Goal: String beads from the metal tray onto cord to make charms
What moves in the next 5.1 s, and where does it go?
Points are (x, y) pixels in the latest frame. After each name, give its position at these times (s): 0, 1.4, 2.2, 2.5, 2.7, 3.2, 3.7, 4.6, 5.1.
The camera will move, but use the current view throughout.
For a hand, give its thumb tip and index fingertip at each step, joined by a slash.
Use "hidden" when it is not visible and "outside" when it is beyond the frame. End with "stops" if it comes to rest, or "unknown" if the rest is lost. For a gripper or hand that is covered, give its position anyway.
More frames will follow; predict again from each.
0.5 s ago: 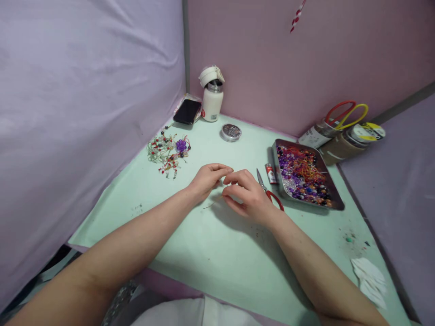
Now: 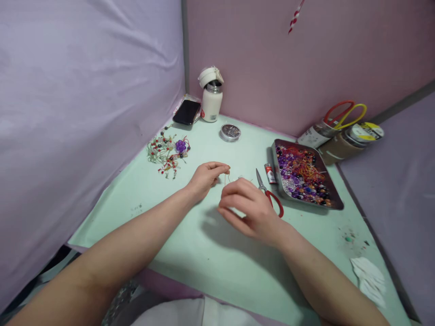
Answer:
thin yellow-green cord: (226, 178) (233, 176) (243, 169) (249, 165) (255, 167) (240, 184) (234, 175) (235, 173) (232, 172)
left hand: (230, 167)/(229, 170) (233, 173)/(234, 173) (238, 176)/(237, 175) (239, 179)/(239, 177) (242, 182)/(241, 181) (242, 184)/(244, 184) (236, 173)/(236, 173) (234, 170)/(236, 171) (232, 169)/(233, 169)
right hand: (224, 206)/(224, 211) (235, 172)/(238, 182) (260, 158)/(261, 160) (282, 149)/(284, 152) (295, 146)/(297, 150) (248, 163)/(249, 165) (248, 164)/(246, 164) (238, 171)/(239, 172) (236, 174)/(236, 175)

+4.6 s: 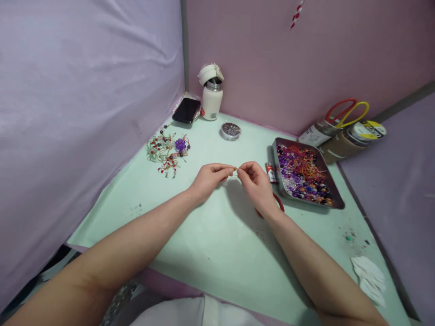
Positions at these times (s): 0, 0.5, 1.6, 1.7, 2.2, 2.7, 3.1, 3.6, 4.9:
thin yellow-green cord: (235, 172) (232, 171) (235, 172) (234, 172) (239, 169) (240, 171) (238, 168) (238, 175) (248, 171)
left hand: (235, 169)/(236, 170) (233, 168)/(233, 168) (236, 172)/(235, 172) (235, 171)/(234, 172) (233, 167)/(231, 169) (231, 164)/(235, 171) (235, 169)/(232, 172) (235, 165)/(235, 174) (226, 163)/(223, 166)
right hand: (238, 170)/(240, 171) (236, 173)/(236, 174) (238, 173)/(237, 174) (238, 173)/(238, 175) (250, 167)/(250, 170) (247, 166)/(248, 169) (247, 166)/(247, 170) (245, 166)/(247, 169) (286, 182)/(283, 185)

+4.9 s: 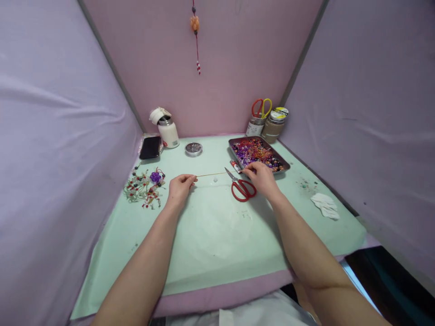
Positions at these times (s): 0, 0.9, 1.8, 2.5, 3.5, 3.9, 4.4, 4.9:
thin yellow-green cord: (216, 174) (214, 182) (206, 181) (206, 182) (207, 185) (206, 184) (205, 179) (204, 178)
small red bead: hidden hidden hidden hidden hidden (248, 146) (225, 157) (211, 177)
left hand: (197, 176)/(197, 179) (212, 179)/(214, 175) (213, 183)/(211, 186) (213, 184)/(211, 187) (214, 186)/(214, 189) (214, 186)/(212, 188) (207, 179)/(205, 183) (205, 178)/(204, 181)
right hand: (245, 169)/(245, 172) (219, 187)/(220, 190) (215, 181)/(216, 184) (238, 152)/(235, 154) (249, 153)/(247, 157) (250, 148)/(248, 151) (228, 156)/(225, 156) (213, 175)/(211, 174)

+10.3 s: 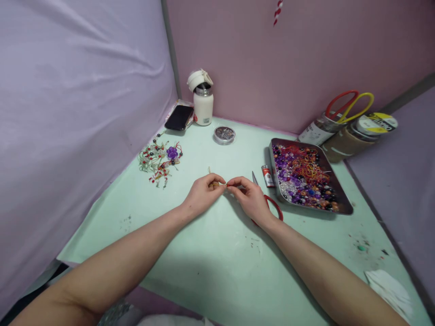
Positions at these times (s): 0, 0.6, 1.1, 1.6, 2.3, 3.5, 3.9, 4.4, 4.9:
thin yellow-green cord: (220, 184) (219, 185) (219, 185) (220, 184) (220, 186) (225, 185) (234, 176) (258, 167) (233, 189)
left hand: (224, 186)/(225, 184) (222, 186)/(225, 187) (223, 187)/(225, 188) (223, 186)/(224, 185) (224, 186)/(225, 188) (229, 184)/(227, 188) (227, 179)/(224, 182) (220, 175)/(220, 179) (230, 189)/(229, 188)
right hand: (230, 186)/(228, 186) (230, 186)/(228, 186) (229, 187)/(227, 185) (230, 187)/(228, 186) (229, 188)/(227, 187) (232, 187)/(230, 185) (251, 177)/(247, 178) (311, 159)/(309, 160) (241, 189)/(238, 187)

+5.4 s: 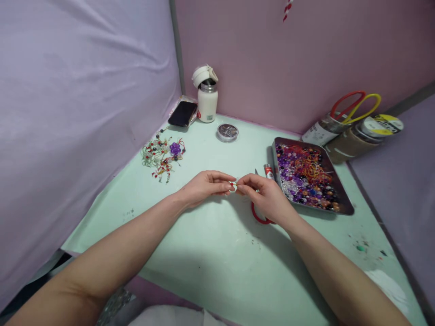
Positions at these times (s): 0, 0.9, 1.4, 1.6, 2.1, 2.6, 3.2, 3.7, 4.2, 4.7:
left hand: (235, 187)/(236, 182) (233, 188)/(235, 186) (233, 190)/(234, 191) (232, 187)/(232, 193) (229, 184)/(227, 187) (225, 188)/(228, 189) (228, 187)/(232, 189) (232, 186)/(236, 186) (232, 190)/(238, 189) (229, 182)/(232, 184)
right hand: (240, 186)/(237, 191) (236, 186)/(236, 193) (238, 187)/(237, 192) (236, 187)/(235, 191) (234, 189)/(234, 187) (237, 187)/(233, 190) (232, 185)/(235, 190) (232, 186)/(236, 192) (232, 190)/(237, 193) (235, 184)/(234, 184)

